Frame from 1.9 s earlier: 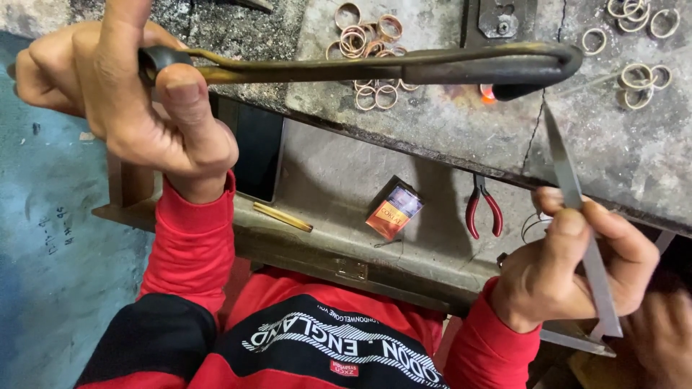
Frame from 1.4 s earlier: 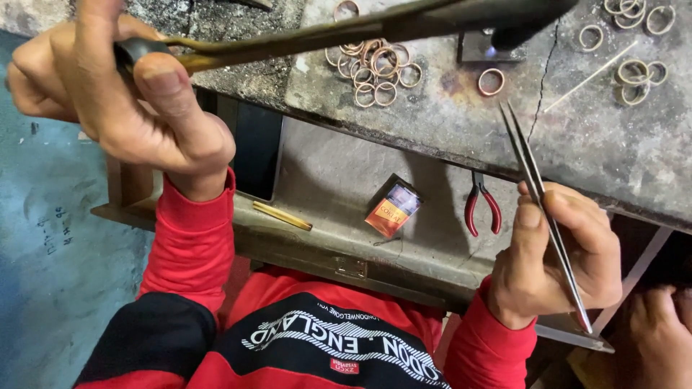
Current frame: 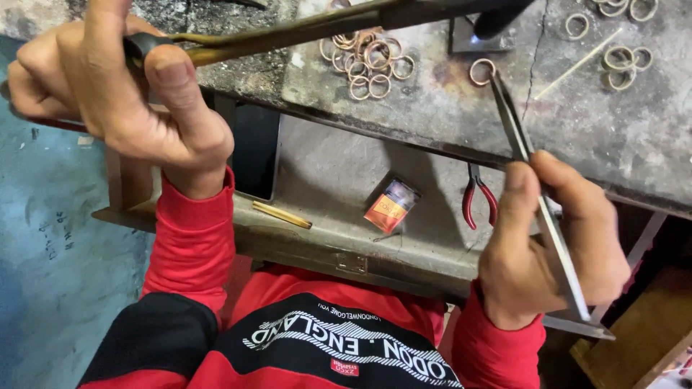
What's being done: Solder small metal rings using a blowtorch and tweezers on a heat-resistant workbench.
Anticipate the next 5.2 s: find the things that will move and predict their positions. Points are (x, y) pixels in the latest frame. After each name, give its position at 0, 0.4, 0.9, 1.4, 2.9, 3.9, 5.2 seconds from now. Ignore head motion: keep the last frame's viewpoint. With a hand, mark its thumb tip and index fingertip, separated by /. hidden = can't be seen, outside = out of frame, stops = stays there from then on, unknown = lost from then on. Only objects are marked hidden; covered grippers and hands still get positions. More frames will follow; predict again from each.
blowtorch: (330, 25) (341, 43) (318, 19) (320, 13) (325, 38) (318, 36) (267, 17)
steel tweezers: (540, 198) (523, 192) (518, 198) (525, 192) (599, 209) (595, 207) (639, 172)
small metal ring: (482, 71) (487, 65) (492, 81) (492, 80) (532, 147) (522, 138) hidden
left hand: (164, 62)/outside (191, 70)/outside (143, 68)/outside (143, 57)/outside (138, 73)/outside (135, 71)/outside (97, 55)/outside
right hand: (528, 165)/(548, 162) (516, 201)/(537, 192) (512, 187)/(521, 192) (517, 186)/(534, 190) (643, 226)/(616, 226) (618, 217)/(613, 219) (627, 136)/(644, 122)

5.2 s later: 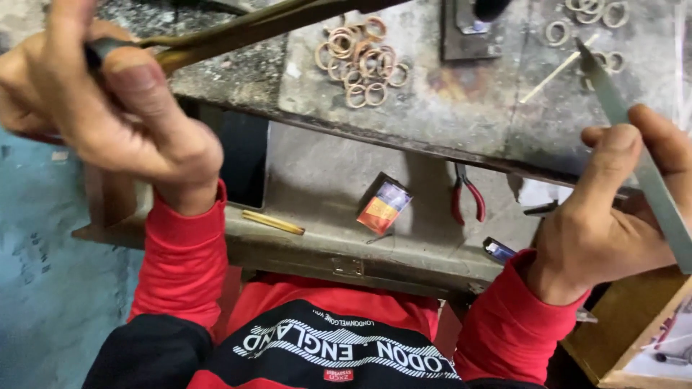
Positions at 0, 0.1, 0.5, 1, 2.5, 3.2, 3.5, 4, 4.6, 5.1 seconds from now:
blowtorch: (287, 19) (283, 16) (326, 25) (350, 50) (362, 63) (351, 56) (337, 56) (335, 47) (341, 46) (334, 56)
steel tweezers: (640, 160) (636, 149) (575, 185) (567, 179) (536, 188) (530, 188) (519, 189) (514, 187) stops
small metal ring: (557, 32) (557, 32) (486, 72) (473, 73) stops
left hand: (119, 61)/outside (123, 63)/outside (156, 69)/outside (187, 83)/outside (183, 97)/(137, 8) (183, 95)/(131, 7) (162, 86)/outside (160, 89)/outside (174, 95)/(123, 4) (160, 91)/outside
right hand: (629, 127)/(642, 114) (621, 116)/(640, 107) (551, 153)/(564, 146) (555, 163)/(584, 151) (532, 185)/(540, 185) (524, 186)/(535, 187) (507, 183)/(518, 187) (503, 181)/(508, 187) stops

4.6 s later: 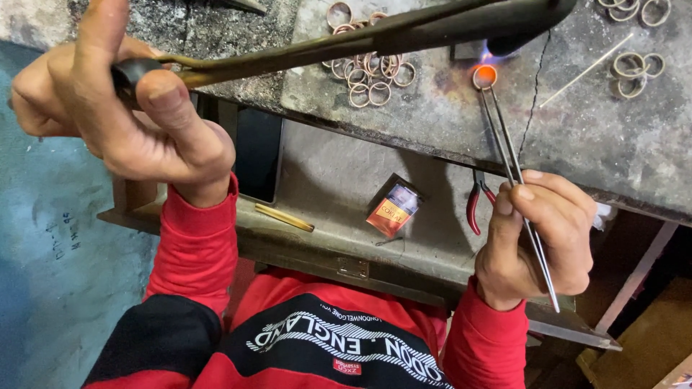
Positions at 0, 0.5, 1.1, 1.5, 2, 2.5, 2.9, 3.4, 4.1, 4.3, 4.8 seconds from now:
blowtorch: (335, 46) (328, 56) (329, 56) (329, 51) (329, 43) (339, 81) (340, 82) (348, 62) (341, 52) (344, 54) (327, 46)
left hand: (159, 93)/(118, 3) (146, 89)/outside (142, 89)/outside (155, 89)/(116, 0) (154, 85)/(112, 0) (203, 88)/(175, 15) (209, 88)/(177, 22) (192, 81)/(167, 15) (163, 79)/(141, 7) (163, 86)/(140, 16) (145, 80)/(120, 8)
right hand: (511, 190)/(516, 200) (511, 192)/(518, 199) (511, 192)/(526, 196) (521, 196)/(537, 199) (512, 198)/(524, 200) (509, 196)/(523, 196) stops

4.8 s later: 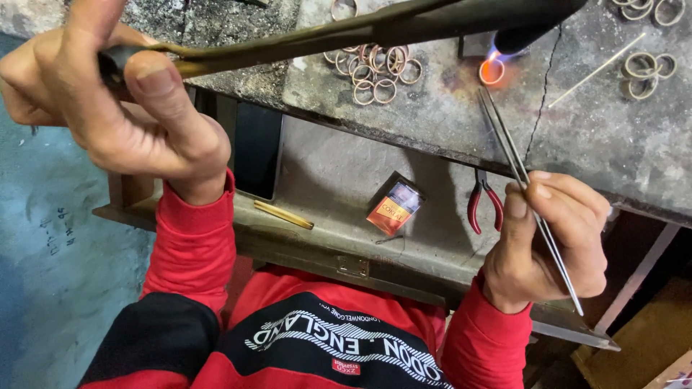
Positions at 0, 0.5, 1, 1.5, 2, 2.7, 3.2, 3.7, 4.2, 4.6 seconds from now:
blowtorch: (335, 38) (334, 37) (339, 56) (350, 77) (349, 75) (358, 54) (342, 54) (346, 59) (342, 51) (295, 22)
left hand: (145, 71)/outside (140, 74)/outside (141, 84)/outside (216, 82)/(185, 11) (213, 78)/(187, 13) (162, 95)/outside (142, 80)/outside (147, 90)/outside (150, 86)/(119, 1) (116, 73)/(68, 2)
right hand: (520, 190)/(533, 193) (525, 194)/(537, 196) (525, 194)/(534, 196) (522, 196)/(534, 199) (524, 191)/(533, 195) (522, 191)/(536, 194) (526, 193)/(539, 193) (512, 197)/(526, 198) (522, 199)/(532, 201) (529, 198)/(552, 188)

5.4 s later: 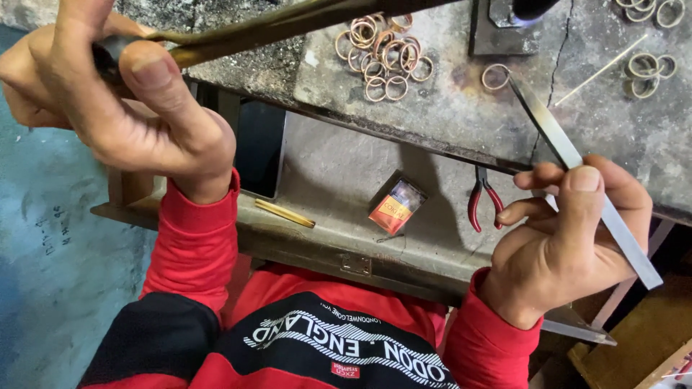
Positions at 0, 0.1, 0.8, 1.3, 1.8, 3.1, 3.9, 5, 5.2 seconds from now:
blowtorch: (319, 14) (323, 14) (353, 49) (356, 59) (352, 53) (353, 57) (345, 47) (353, 58) (346, 61)
steel tweezers: (582, 182) (582, 186) (547, 201) stops
left hand: (137, 61)/outside (143, 63)/outside (165, 70)/outside (168, 80)/outside (155, 78)/(139, 3) (166, 73)/outside (158, 79)/outside (171, 74)/outside (170, 74)/outside
right hand: (590, 169)/(590, 170) (591, 171)/(590, 174) (541, 191)/(558, 191) (540, 198)/(559, 193) (539, 196)/(557, 194) (540, 195)/(558, 195) (543, 194)/(558, 194) (537, 196)/(553, 193) (536, 199)/(552, 195)

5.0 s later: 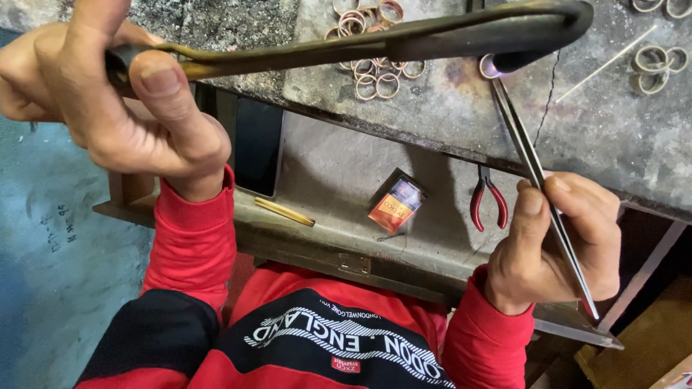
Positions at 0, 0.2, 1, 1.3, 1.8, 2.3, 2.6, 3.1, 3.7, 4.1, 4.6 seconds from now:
blowtorch: (341, 50) (334, 52) (332, 45) (281, 9) (278, 12) (269, 12) (274, 16) (343, 52) stops
steel tweezers: (545, 198) (544, 199) (549, 203) (627, 227) (601, 215) (548, 186) (565, 199) (565, 193) (560, 194) stops
thin solder wire: (605, 64) (605, 64) (605, 64) (605, 64) (605, 64) (504, 68) (554, 60) (610, 15) (597, 12) stops
left hand: (148, 68)/outside (148, 68)/outside (134, 68)/outside (82, 69)/outside (87, 68)/outside (83, 56)/outside (87, 55)/outside (156, 77)/outside (157, 80)/outside (153, 77)/outside (153, 74)/(140, 0)
right hand: (538, 192)/(555, 189) (537, 196)/(555, 192) (541, 201)/(564, 196) (647, 228)/(641, 214) (607, 202)/(611, 193) (565, 185)/(561, 177) (572, 206)/(595, 198) (568, 190)/(585, 191) (552, 188)/(575, 186) stops

